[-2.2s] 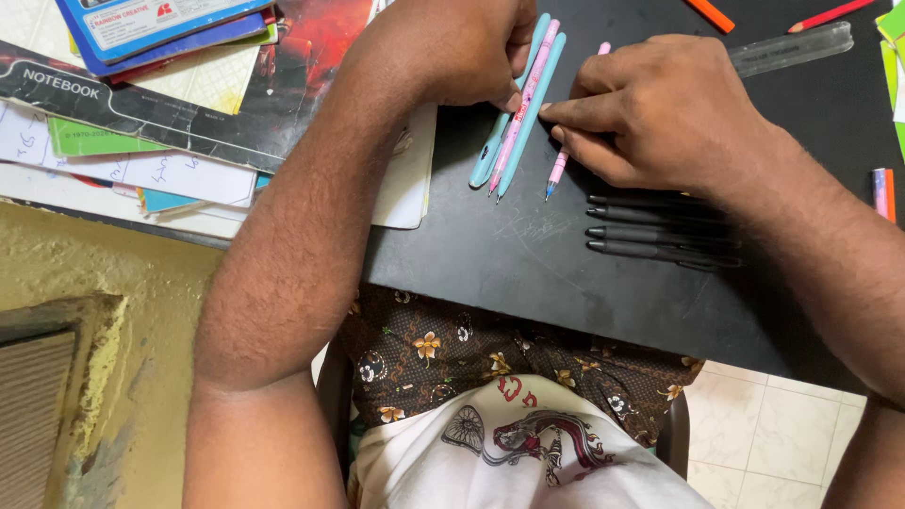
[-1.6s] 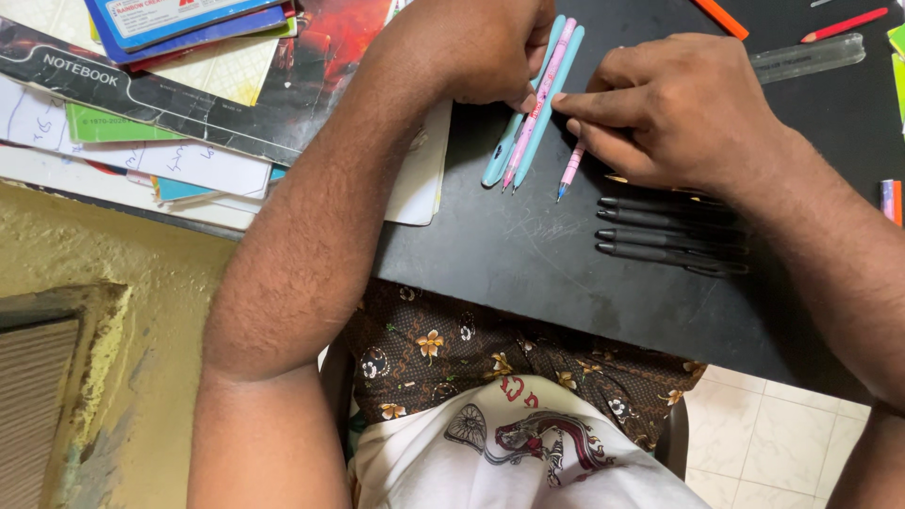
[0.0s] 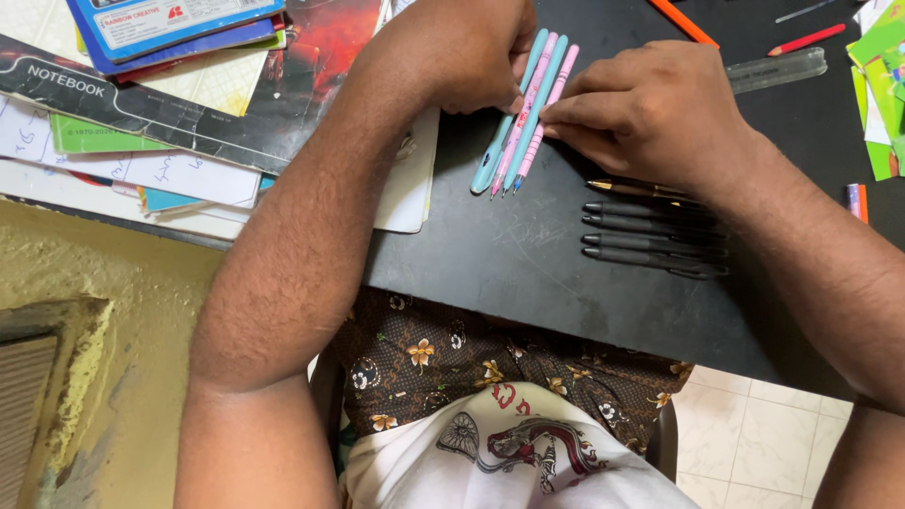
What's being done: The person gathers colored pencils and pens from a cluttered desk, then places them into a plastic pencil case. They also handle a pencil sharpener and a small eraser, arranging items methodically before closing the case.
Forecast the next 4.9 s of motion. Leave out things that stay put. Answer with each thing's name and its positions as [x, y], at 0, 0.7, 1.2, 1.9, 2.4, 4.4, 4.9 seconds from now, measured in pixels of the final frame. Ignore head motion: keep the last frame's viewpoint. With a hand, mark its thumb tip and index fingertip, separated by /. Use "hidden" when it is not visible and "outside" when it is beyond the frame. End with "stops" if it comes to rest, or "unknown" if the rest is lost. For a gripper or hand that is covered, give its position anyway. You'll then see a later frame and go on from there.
green striped pen: hidden outside [542, 43] [545, 138] [551, 138] [548, 150] [548, 150]
left hand: [518, 104]/[500, 80] [527, 24]/[502, 7] [517, 13]/[495, 0] [508, 45]/[497, 34] [509, 104]/[497, 73] [577, 119]/[584, 94] [584, 150]/[592, 124]
right hand: [554, 132]/[552, 115] [596, 31]/[586, 16] unknown

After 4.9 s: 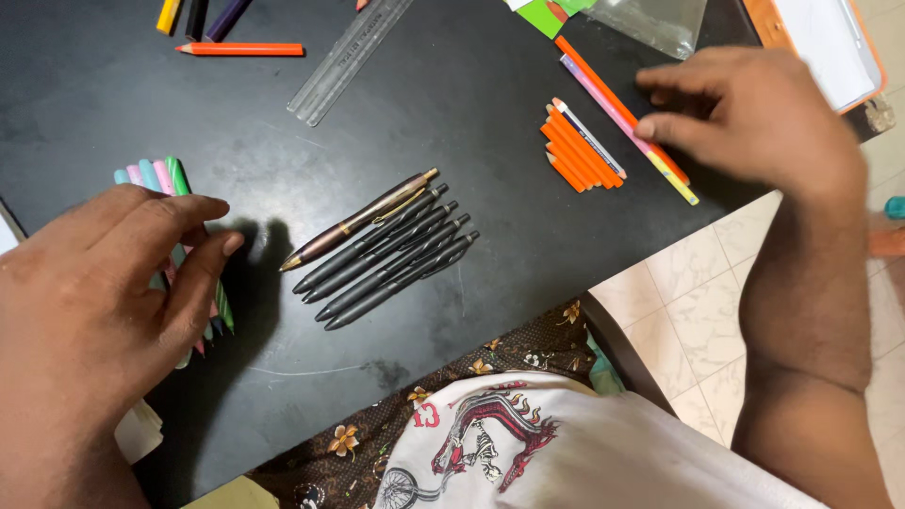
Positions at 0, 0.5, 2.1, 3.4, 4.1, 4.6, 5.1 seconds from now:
long orange pencil: [622, 110] [603, 117] [611, 133] stops
long pink and yellow pencil: [629, 130] [605, 131] [616, 145] stops
blue colour pencil box: hidden hidden outside [436, 153] [440, 136] [430, 156] outside
left hand: [231, 236]/[211, 211] [242, 240]/[227, 219] [261, 240]/[232, 147] [320, 155]/[300, 121] [329, 152]/[316, 103] [374, 211]/[398, 179] [219, 121]/[230, 116]
right hand: [639, 124]/[645, 78] [613, 133]/[616, 110] outside [527, 227]/[477, 191] [517, 203]/[475, 181] [506, 210]/[461, 192] [584, 38]/outside

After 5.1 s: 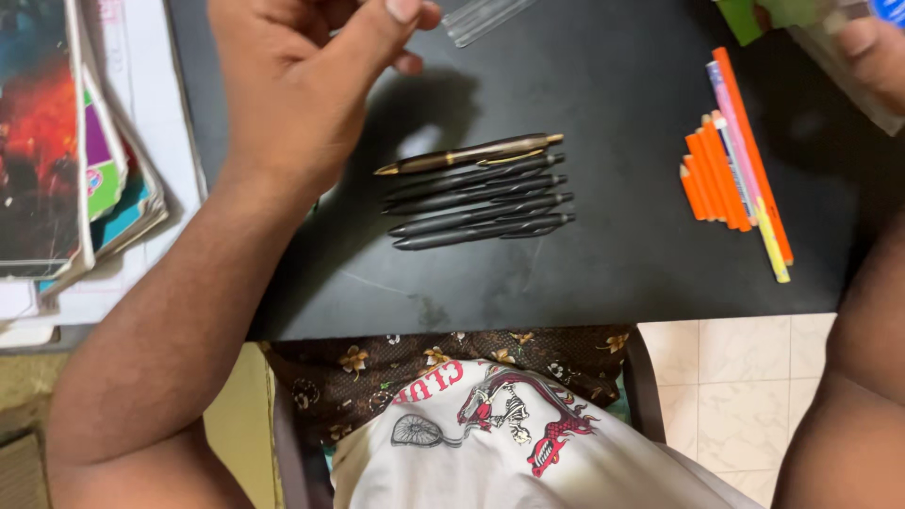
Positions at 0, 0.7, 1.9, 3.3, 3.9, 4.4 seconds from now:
blue colour pencil box: [880, 11] outside outside outside stops
left hand: outside outside [454, 49]/[433, 21] outside outside outside
right hand: [780, 57]/[799, 13] [841, 17]/[840, 4] [814, 15]/outside outside outside outside

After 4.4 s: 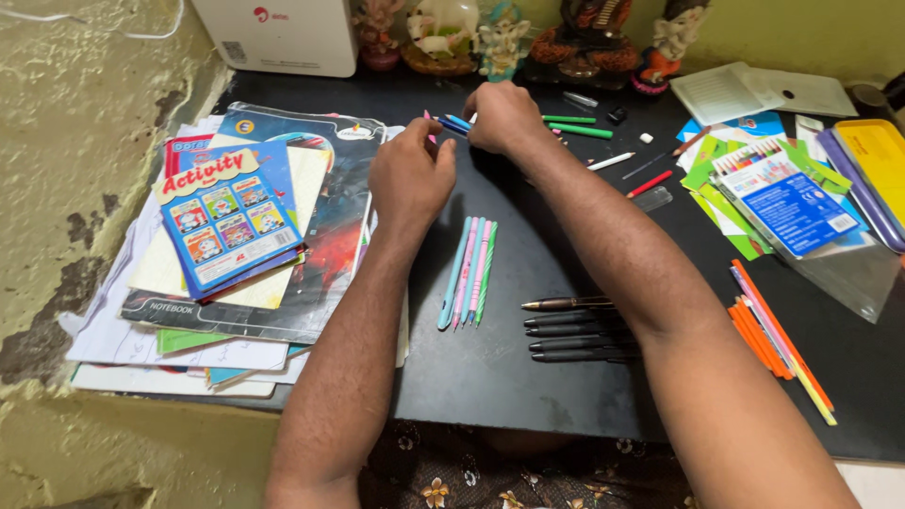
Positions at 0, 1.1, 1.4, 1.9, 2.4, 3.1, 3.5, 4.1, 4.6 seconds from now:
pink colored pencil: [430, 127] [425, 132] [429, 121] [434, 114] [435, 131] [461, 149] [456, 158] [465, 155] [470, 153]
dark blue colored pencil: [451, 127] [436, 144] [449, 148] [421, 123] [416, 129] [451, 157] [446, 161] [452, 161] [459, 156]
light blue colored pencil: [458, 122] [457, 132] [457, 136] [424, 118] [422, 126] hidden hidden hidden [464, 154]
left hand: [449, 143]/[437, 130] [446, 153]/[434, 145] [451, 159]/[446, 145] [435, 134]/[430, 135] [438, 137]/[439, 140] [457, 166]/[457, 155] [453, 168]/[452, 159] [459, 168]/[460, 154] [461, 164]/[466, 151]
right hand: [479, 133]/[470, 118] [471, 104]/[469, 104] [436, 115]/[454, 97] [445, 126]/[457, 118] [443, 146]/[445, 146] [483, 144]/[485, 136] [488, 151]/[489, 143] [477, 161]/[477, 151] [527, 110]/[531, 104]

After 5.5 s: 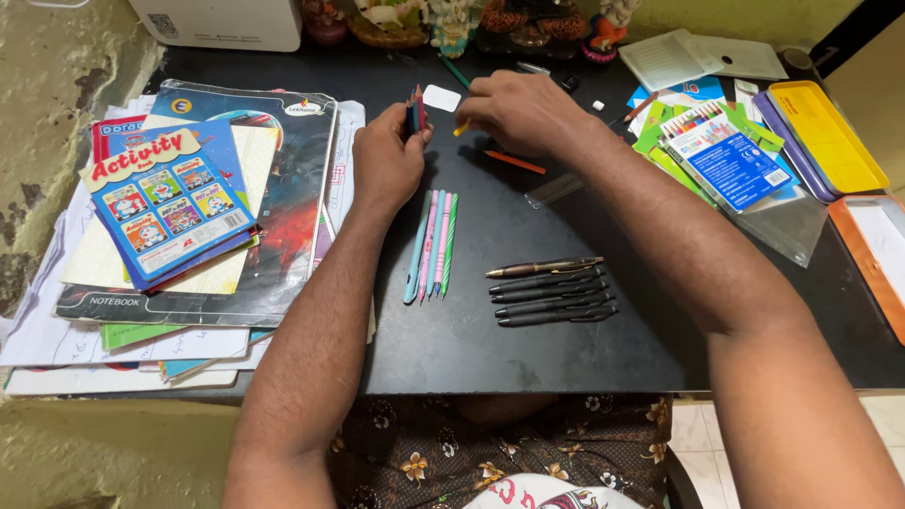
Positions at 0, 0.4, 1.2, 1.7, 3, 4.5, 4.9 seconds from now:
pink colored pencil: [420, 110] [423, 119] [425, 124] [432, 133] [414, 122] [406, 133] [410, 137]
dark blue colored pencil: [410, 117] [411, 122] [415, 131] [421, 136] [402, 127] [399, 139] [401, 146]
light blue colored pencil: [416, 116] [417, 120] [421, 128] [427, 133] [407, 125] [402, 137] [390, 127]
yellow colored pencil: [462, 127] [440, 115] [431, 120] [436, 132] [418, 120] [403, 132] [388, 117]
green colored pencil: [527, 90] [527, 90] [527, 90] [527, 90] [416, 111] [390, 130] [380, 114]
dark green colored pencil: [454, 71] [454, 71] [454, 71] [454, 71] [454, 71] [412, 61] [408, 101]
left hand: [423, 130]/[421, 124] [427, 135]/[427, 125] [430, 146]/[429, 133] [428, 148]/[431, 132] [431, 138]/[427, 124] [381, 93]/[405, 107] [363, 88]/[408, 102]
right hand: [475, 128]/[467, 122] [431, 143]/[432, 98] [437, 137]/[426, 104] unknown

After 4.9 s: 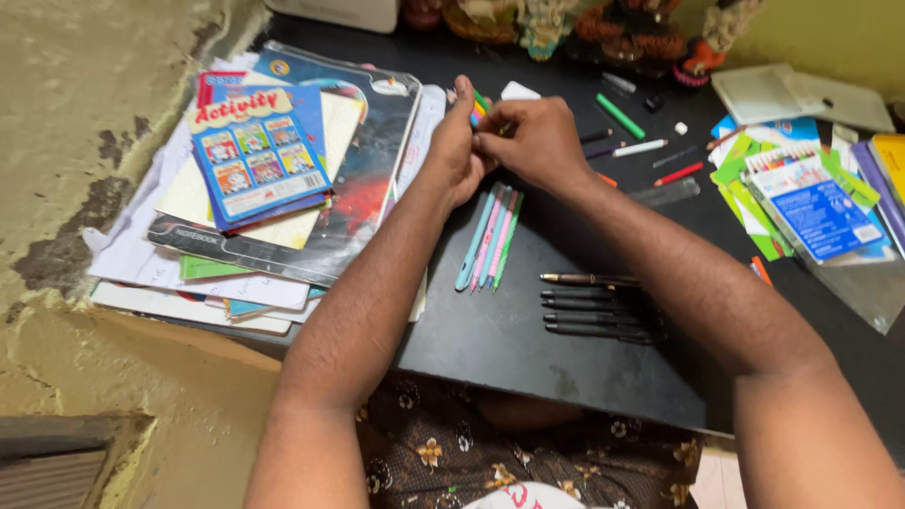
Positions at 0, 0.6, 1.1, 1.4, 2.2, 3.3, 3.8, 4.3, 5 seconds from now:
pink colored pencil: [492, 133] [496, 140] [494, 143] [507, 142] [509, 148] [510, 147] [512, 147] hidden hidden
dark blue colored pencil: [481, 140] [483, 150] [484, 152] [496, 153] [496, 158] [498, 160] [494, 155] [501, 162] [502, 156]
light blue colored pencil: [474, 120] [490, 146] [490, 148] [503, 148] [502, 153] hidden hidden hidden hidden
yellow colored pencil: [479, 109] [500, 135] [498, 137] [514, 139] [513, 141] [516, 144] [515, 143] [523, 149] hidden
green colored pencil: [484, 103] [506, 132] [504, 133] [523, 135] [518, 139] [521, 141] [521, 143] [528, 146] [528, 145]
dark green colored pencil: [501, 97] [482, 147] [483, 149] [494, 147] [494, 154] [495, 157] [492, 155] [499, 160] [500, 152]
orange colored pencil: [605, 180] [588, 173] [514, 134] [517, 137] [504, 150] [505, 154] [501, 148] [512, 155] [512, 150]
black colored pencil: [595, 136] [595, 136] [595, 136] [595, 136] [569, 153] [511, 153] [506, 149] [518, 154] [517, 150]
purple colored pencil: [601, 151] [601, 151] [601, 151] [601, 151] hidden [599, 171] [519, 140] [520, 152] [523, 148]
white colored pencil: [641, 147] [641, 147] [641, 147] [641, 147] [641, 147] [641, 147] [641, 147] [641, 147] [582, 120]
left hand: [458, 77]/[495, 98] [480, 106]/[496, 113] [474, 99]/[514, 115] [500, 110]/[513, 120] [494, 99]/[518, 125] [501, 108]/[518, 125] [482, 97]/[527, 129] [497, 103]/[528, 137] [475, 91]/[534, 136]
right hand: [479, 135]/[483, 126] [596, 164]/[604, 150] [518, 139]/[521, 126] unknown

